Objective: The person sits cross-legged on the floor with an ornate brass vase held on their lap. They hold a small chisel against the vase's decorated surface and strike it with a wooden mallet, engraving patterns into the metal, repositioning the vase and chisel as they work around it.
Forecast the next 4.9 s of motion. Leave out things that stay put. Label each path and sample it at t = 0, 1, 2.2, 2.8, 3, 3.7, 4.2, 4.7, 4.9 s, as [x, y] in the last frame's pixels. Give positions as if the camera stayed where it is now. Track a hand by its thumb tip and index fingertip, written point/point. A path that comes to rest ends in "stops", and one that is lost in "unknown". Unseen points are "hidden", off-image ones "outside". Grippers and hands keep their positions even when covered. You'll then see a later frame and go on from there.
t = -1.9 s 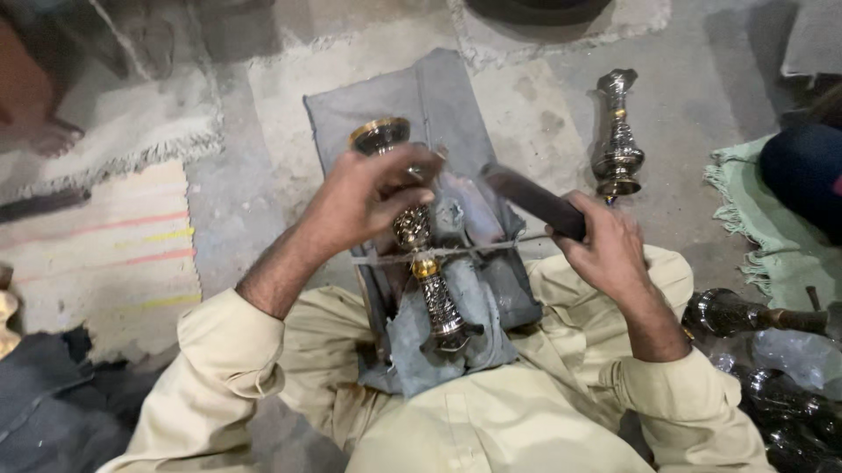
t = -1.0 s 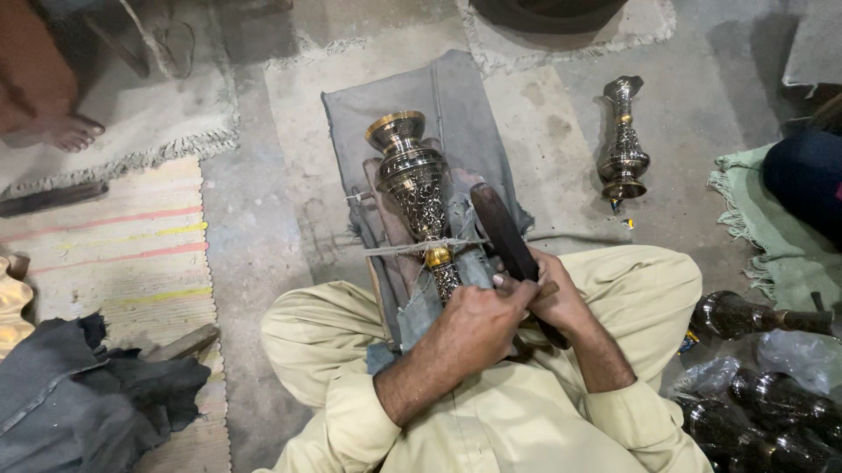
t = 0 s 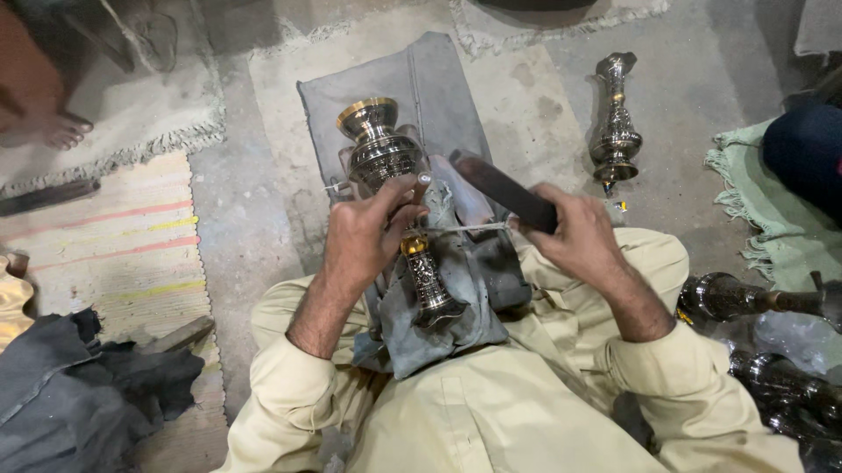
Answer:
dark wooden mallet stick: [522, 204] [579, 136] [550, 178] [577, 143] [580, 149] [574, 147] [584, 141] [581, 195] [529, 292]
small metal chisel: [417, 193] [430, 190] [394, 186] [420, 197] [425, 198] [427, 193] [433, 190] [375, 187] [419, 269]
left hand: [420, 208]/[412, 177] [428, 205]/[427, 173] [404, 199]/[393, 168] [425, 212]/[421, 183] [426, 212]/[422, 180] [428, 210]/[425, 176] [428, 210]/[427, 177] [390, 193]/[381, 178] [430, 279]/[420, 264]
right hand: [520, 227]/[530, 200] [567, 159]/[564, 133] [540, 198]/[553, 179] [576, 134]/[568, 125] [582, 148]/[567, 132] [589, 148]/[582, 128] [584, 157]/[577, 134] [553, 221]/[558, 202] [503, 324]/[508, 291]

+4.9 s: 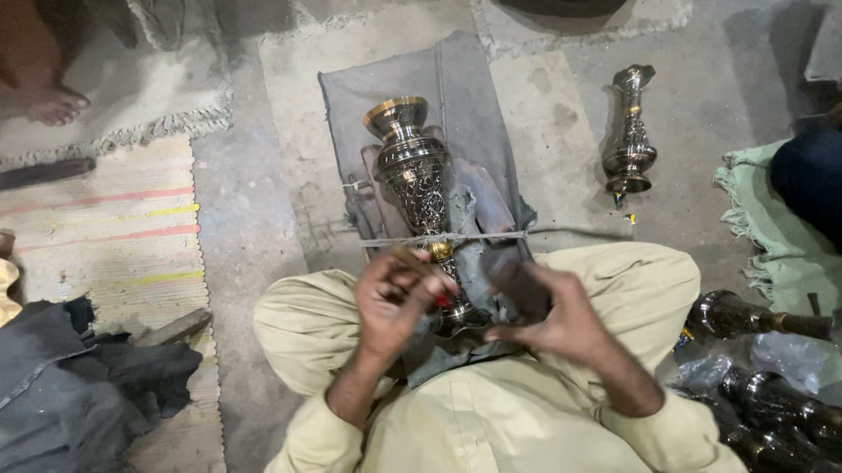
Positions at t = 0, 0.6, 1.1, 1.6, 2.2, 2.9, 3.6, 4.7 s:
dark wooden mallet stick: [529, 297] [499, 282] [541, 253] [517, 176] [534, 91] [575, 81] [576, 78] [550, 95]
small metal chisel: [421, 269] [390, 224] [403, 176] [390, 183] [396, 182] [399, 183] [399, 189] [406, 196]
left hand: [432, 280]/[423, 265] [401, 238]/[392, 208] [415, 195]/[407, 158] [407, 195]/[385, 176] [416, 193]/[392, 177] [417, 193]/[397, 174] [415, 195]/[396, 175] [419, 204]/[401, 185]
right hand: [501, 328]/[508, 295] [483, 309]/[481, 295] [527, 273]/[517, 247] [521, 192]/[511, 157] [518, 97]/[492, 85] [543, 88]/[521, 80] [544, 87]/[522, 78] [544, 100]/[523, 78]

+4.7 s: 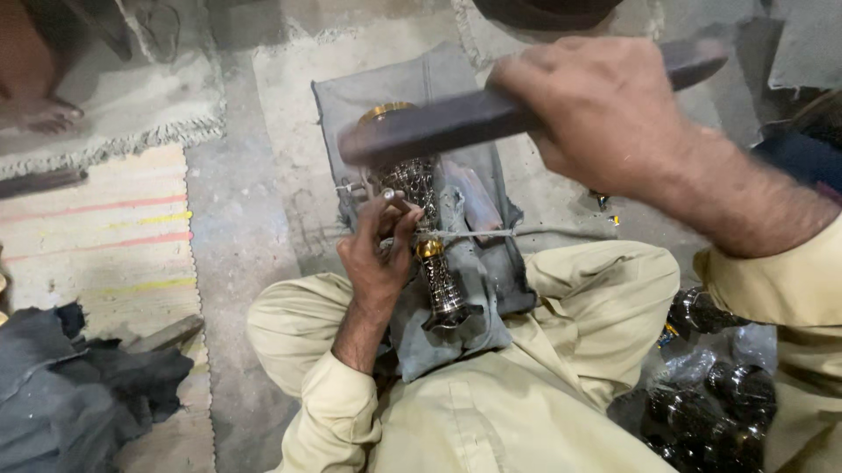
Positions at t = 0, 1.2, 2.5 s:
dark wooden mallet stick: [533, 102] [532, 53] [513, 144]
small metal chisel: [397, 202] [401, 178] [386, 185]
left hand: [410, 210]/[392, 192] [415, 196]/[392, 172] [401, 191]/[373, 172]
right hand: [527, 107]/[507, 87] [541, 88]/[521, 66] [521, 170]/[513, 135]

